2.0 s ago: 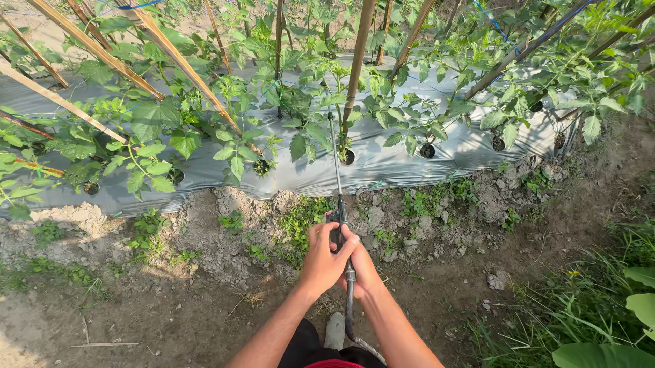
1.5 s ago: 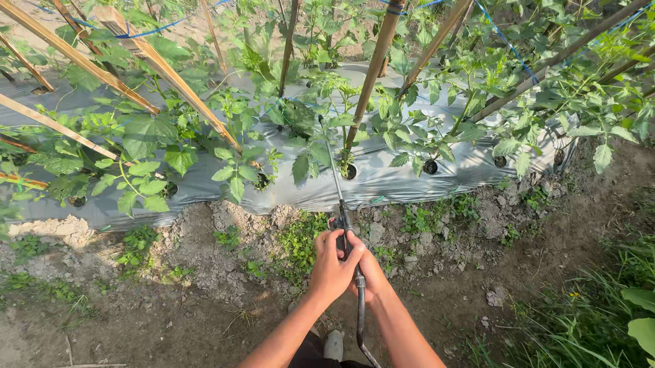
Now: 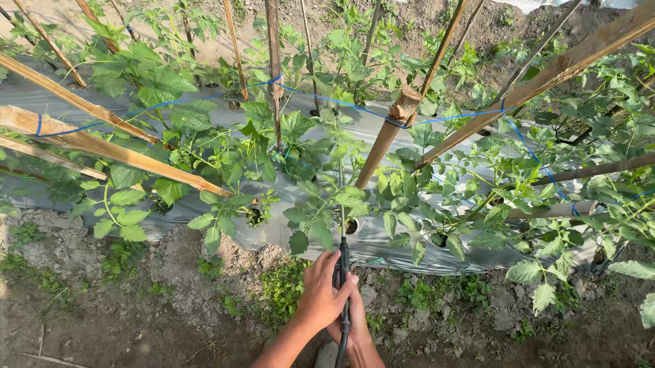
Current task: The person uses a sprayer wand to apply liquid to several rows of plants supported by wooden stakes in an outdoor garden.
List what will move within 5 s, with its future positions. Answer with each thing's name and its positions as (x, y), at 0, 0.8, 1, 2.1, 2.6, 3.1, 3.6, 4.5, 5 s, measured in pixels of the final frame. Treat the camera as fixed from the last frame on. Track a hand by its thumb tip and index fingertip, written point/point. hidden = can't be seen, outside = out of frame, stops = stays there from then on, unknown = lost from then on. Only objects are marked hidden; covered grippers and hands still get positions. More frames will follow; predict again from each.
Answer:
metal sprayer wand with black handle: (343, 227) (337, 208) (345, 204) (323, 265) (311, 321) (306, 307) (336, 254) (317, 227) (328, 225)
left hand: (354, 281)/(335, 252) (328, 283)/(312, 260) (331, 280)/(315, 259) (329, 309)/(328, 306) outside outside (331, 357)/(332, 338) (314, 296)/(315, 290) (317, 315)/(318, 305)
right hand: (350, 276)/(330, 274) (318, 263)/(314, 264) (322, 261)/(324, 260) (308, 345)/(315, 338) outside outside (312, 365)/(337, 361) (300, 298)/(327, 300) (299, 313)/(329, 317)

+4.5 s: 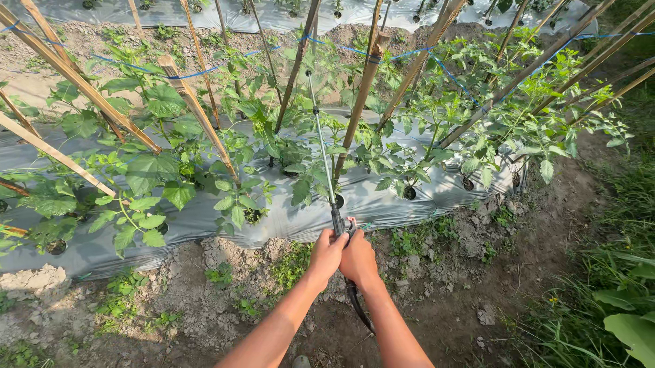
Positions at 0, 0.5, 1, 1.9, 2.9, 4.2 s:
metal sprayer wand with black handle: (330, 182) (340, 174) (342, 222) (392, 269) (411, 275) (409, 260)
left hand: (345, 235)/(342, 234) (354, 243)/(351, 241) (371, 297)/(363, 296) outside/(406, 362) (431, 347)/(422, 344) (424, 330)/(412, 327)
right hand: (335, 240)/(355, 238) (340, 248)/(362, 247) (360, 308)/(373, 297) outside (416, 355)/(425, 356) (407, 339)/(405, 337)

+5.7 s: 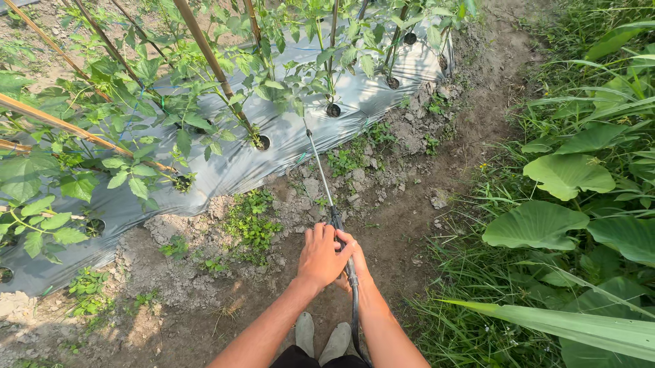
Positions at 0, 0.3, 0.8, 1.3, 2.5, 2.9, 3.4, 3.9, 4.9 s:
metal sprayer wand with black handle: (325, 186) (326, 178) (354, 182) (403, 163) (347, 141) (352, 138) (345, 141) (340, 106) (348, 145)
left hand: (351, 246)/(333, 235) (353, 247)/(334, 235) (374, 245)/(355, 245) (402, 229)/(386, 225) (364, 209)/(358, 210) (366, 196)/(358, 199) (368, 216)/(364, 210) (364, 184)/(361, 185) (371, 217)/(362, 217)
right hand: (340, 230)/(331, 230) (343, 232)/(336, 234) (360, 242)/(355, 244) (386, 239)/(383, 231) (351, 210)/(366, 214) (352, 198)/(367, 202) (357, 224)/(370, 221) (356, 191)/(372, 182) (361, 229)/(369, 226)

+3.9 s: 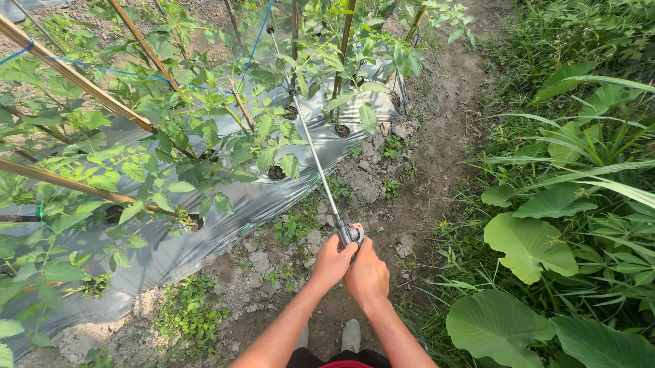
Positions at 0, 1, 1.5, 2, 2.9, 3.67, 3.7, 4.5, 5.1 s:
metal sprayer wand with black handle: (317, 166) (331, 201) (319, 191) (326, 188) (337, 212) (310, 234) (310, 234) (332, 216) (334, 213)
left hand: (354, 245)/(351, 243) (367, 280)/(357, 279) (342, 237)/(331, 242) (344, 241)/(335, 236) (355, 269)/(356, 274) (362, 289)/(355, 294) (362, 289)/(355, 293) (376, 272)/(369, 272) (377, 270)/(371, 271)
right hand: (347, 257)/(362, 243) (357, 291)/(365, 284) (333, 232)/(327, 244) (343, 228)/(335, 234) (359, 286)/(364, 292) (363, 328)/(372, 306) (363, 328)/(371, 307) (378, 308)/(395, 289) (382, 307)/(400, 287)

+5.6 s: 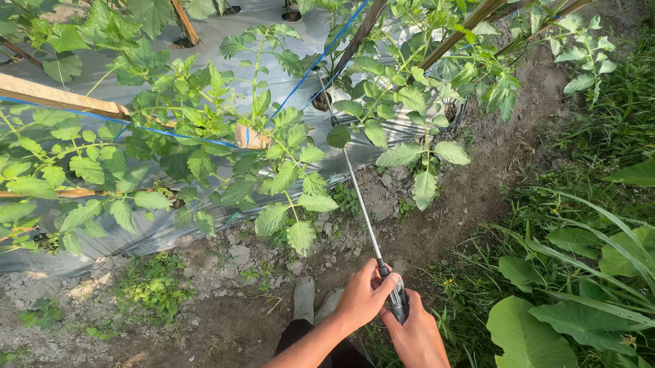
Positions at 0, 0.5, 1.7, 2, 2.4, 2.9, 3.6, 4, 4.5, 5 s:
metal sprayer wand with black handle: (362, 206) (363, 206) (363, 210) (350, 200) (338, 170) (292, 138) (239, 105) (232, 91) (224, 100) (224, 92)
left hand: (397, 277)/(387, 275) (397, 279)/(388, 279) (388, 272)/(368, 273) (382, 257)/(364, 261) (365, 223)/(349, 214) (323, 192)/(308, 182) (281, 179)/(263, 173) (285, 171)/(266, 164) (285, 173)/(262, 167) (283, 174)/(259, 170)
right hand: (384, 310)/(405, 293) (384, 314)/(409, 296) (371, 302)/(367, 308) (371, 289)/(365, 296) (353, 252)/(354, 255) (316, 191)/(312, 197) (268, 159)/(281, 172) (271, 158)/(272, 163) (268, 165)/(276, 173) (260, 158)/(268, 163)

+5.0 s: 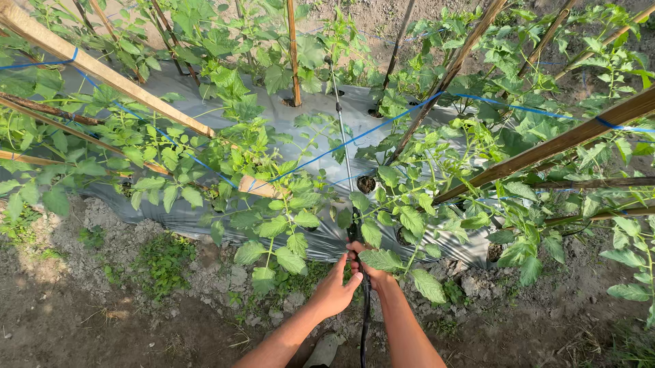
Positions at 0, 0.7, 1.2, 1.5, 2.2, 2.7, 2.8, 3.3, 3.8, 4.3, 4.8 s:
metal sprayer wand with black handle: (349, 174) (328, 194) (341, 200) (343, 186) (359, 181) (389, 200) (393, 203) (413, 193) (417, 199) (414, 207) (401, 205)
left hand: (360, 277)/(340, 254) (355, 274)/(341, 253) (355, 274)/(342, 250) (358, 277)/(347, 250) (359, 282)/(343, 252) (350, 294)/(351, 271) (352, 295)/(353, 270) (358, 304)/(361, 293) (382, 301)/(378, 281) (385, 312)/(385, 293) (371, 304)/(366, 282)
right hand: (346, 244)/(351, 251) (339, 249)/(329, 246) (343, 244)/(330, 245) (347, 237)/(334, 237) (347, 246)/(340, 241) (360, 252)/(368, 259) (362, 252)/(373, 266) (372, 259)/(382, 264) (398, 246)/(384, 252) (412, 253)/(389, 248) (390, 243)/(369, 247)

